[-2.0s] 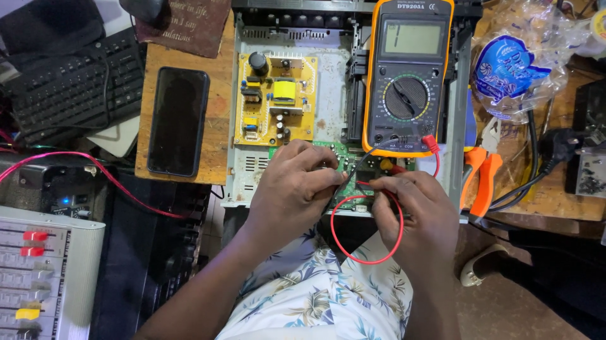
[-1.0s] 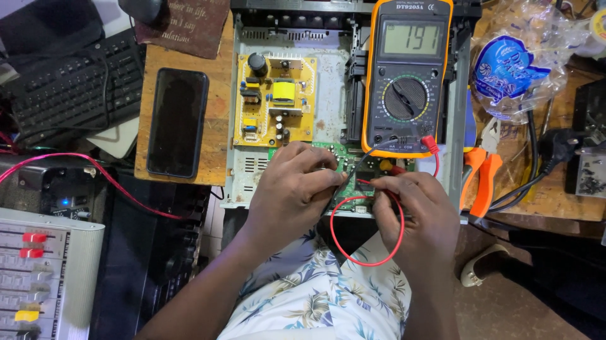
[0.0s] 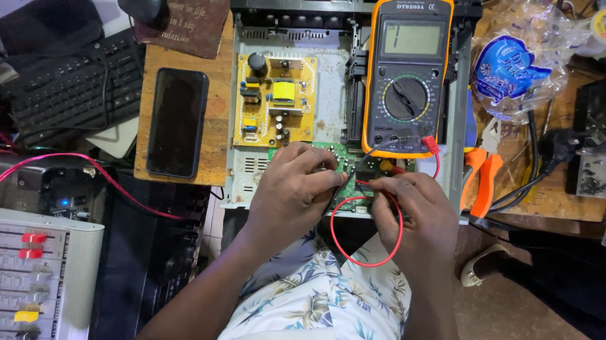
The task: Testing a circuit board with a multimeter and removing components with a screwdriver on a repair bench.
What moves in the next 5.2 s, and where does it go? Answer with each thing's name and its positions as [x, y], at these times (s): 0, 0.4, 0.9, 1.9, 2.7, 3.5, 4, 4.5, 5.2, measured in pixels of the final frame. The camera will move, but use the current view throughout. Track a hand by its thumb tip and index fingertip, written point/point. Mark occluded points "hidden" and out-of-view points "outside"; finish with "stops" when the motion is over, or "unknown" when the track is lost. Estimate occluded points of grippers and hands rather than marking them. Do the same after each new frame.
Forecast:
red multimeter probe with lead: [374, 186] [373, 184] [374, 184] [373, 184] [371, 184] [373, 184] [400, 186] [356, 198] [371, 196]
black multimeter probe with lead: [338, 182] [338, 182] [338, 182] [339, 181] [339, 181] [338, 182] [311, 189] [326, 221] [285, 213]
left hand: [339, 180]/[344, 180] [342, 179]/[344, 179] [342, 179]/[345, 179] [342, 179]/[344, 179] [344, 183]/[345, 181] [340, 181]/[344, 180] [320, 179]/[324, 180] [323, 235]/[318, 226] [302, 214]/[302, 205]
right hand: [383, 189]/[373, 185] [385, 188]/[374, 185] [385, 187]/[373, 183] [383, 189]/[373, 183] [381, 186]/[374, 181] [386, 187]/[376, 182] [406, 196]/[394, 192] [343, 220]/[345, 209] [385, 205]/[366, 212]

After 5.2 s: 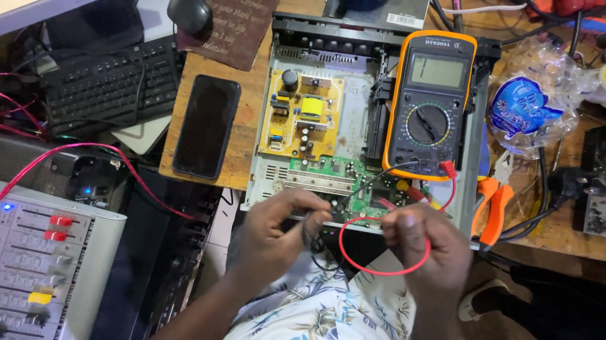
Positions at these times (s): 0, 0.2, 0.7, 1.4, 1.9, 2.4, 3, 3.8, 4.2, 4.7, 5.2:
red multimeter probe with lead: [392, 208] [399, 191] [389, 181] [387, 172] [385, 166] [386, 164] [387, 165] [388, 167] [393, 167] [390, 166] [384, 170]
black multimeter probe with lead: [310, 216] [330, 180] [354, 169] [356, 161] [355, 165] [356, 165] [359, 166] [363, 167] [364, 168] [357, 167] [357, 166]
orange and grey digital multimeter: [429, 105] [429, 105] [429, 105] [429, 105] [433, 85] stops
left hand: [326, 218]/[326, 210] [337, 177]/[342, 170] [347, 169]/[360, 161] [350, 156]/[359, 156] [348, 162]/[359, 160] [345, 165]/[359, 164] [353, 166]/[360, 168] [357, 175]/[364, 172] [350, 173]/[367, 169] [346, 168]/[359, 165] [344, 169]/[357, 166]
right hand: [405, 218]/[385, 223] [404, 200]/[400, 187] [391, 185]/[396, 180] [389, 176]/[390, 171] [387, 170]/[378, 156] [391, 170]/[382, 159] [389, 168]/[381, 159] [390, 173]/[385, 161] [395, 170]/[387, 161] [399, 171]/[394, 161] [386, 176]/[384, 166]

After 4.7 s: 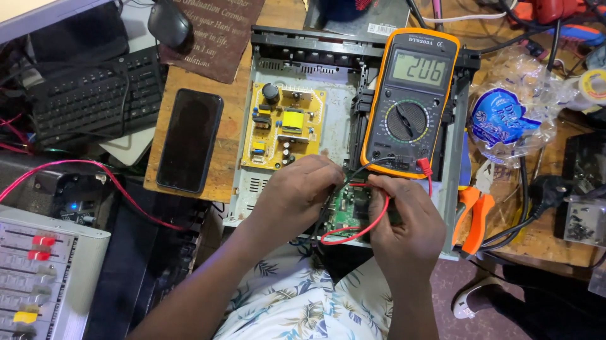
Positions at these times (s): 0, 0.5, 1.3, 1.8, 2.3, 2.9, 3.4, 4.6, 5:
left hand: [326, 186]/[337, 185] [324, 188]/[335, 186] [327, 187]/[337, 186] [329, 188]/[340, 185] [321, 189]/[337, 186] [318, 197]/[333, 195] [324, 195]/[336, 194] [325, 180]/[337, 183] [325, 179]/[335, 183]
right hand: [377, 190]/[371, 181] [365, 195]/[362, 186] [364, 196]/[360, 190] [364, 194]/[358, 190] [367, 193]/[360, 189] [370, 192]/[363, 184] [370, 193]/[363, 183] [374, 191]/[371, 187] [375, 190]/[371, 185]

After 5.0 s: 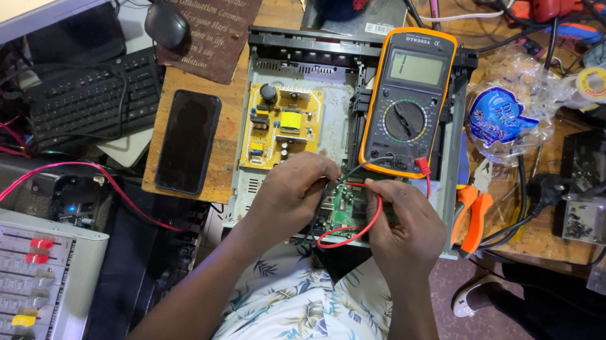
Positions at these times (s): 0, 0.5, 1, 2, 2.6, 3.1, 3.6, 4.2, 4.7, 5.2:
left hand: [323, 179]/[333, 184] [330, 190]/[338, 186] [327, 190]/[339, 184] [325, 189]/[338, 184] [317, 193]/[336, 187] [329, 195]/[341, 190] [342, 199]/[339, 195] [331, 198]/[332, 198] stops
right hand: [373, 190]/[369, 185] [368, 195]/[360, 187] [362, 198]/[356, 189] [362, 197]/[357, 190] [371, 194]/[363, 186] stops

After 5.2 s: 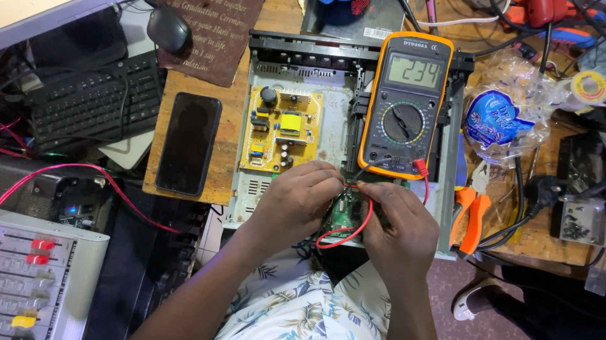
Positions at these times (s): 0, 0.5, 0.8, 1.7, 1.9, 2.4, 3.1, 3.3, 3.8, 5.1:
red multimeter probe with lead: [360, 189] [360, 189] [368, 194] [346, 253] [347, 271] [445, 254] [379, 272] [391, 244] [390, 244] [381, 231]
black multimeter probe with lead: [339, 189] [339, 189] [339, 191] [329, 272] [330, 294] [416, 269] [349, 262] [338, 241] [322, 238] [318, 230]
left hand: [331, 197]/[335, 197] [330, 198]/[334, 198] [330, 194]/[338, 192] [333, 282]/[334, 278] [327, 299]/[330, 287] [329, 214]/[328, 208] [347, 265]/[354, 249] [329, 237]/[337, 238] [320, 241]/[331, 233] [320, 229]/[324, 228]
right hand: [369, 197]/[361, 187] [369, 198]/[361, 187] [378, 197]/[371, 193] [336, 282]/[338, 266] [344, 292]/[345, 281] [438, 261]/[438, 243] [372, 281]/[374, 273] [422, 240]/[407, 236] [384, 240]/[404, 246] [373, 227]/[370, 233]

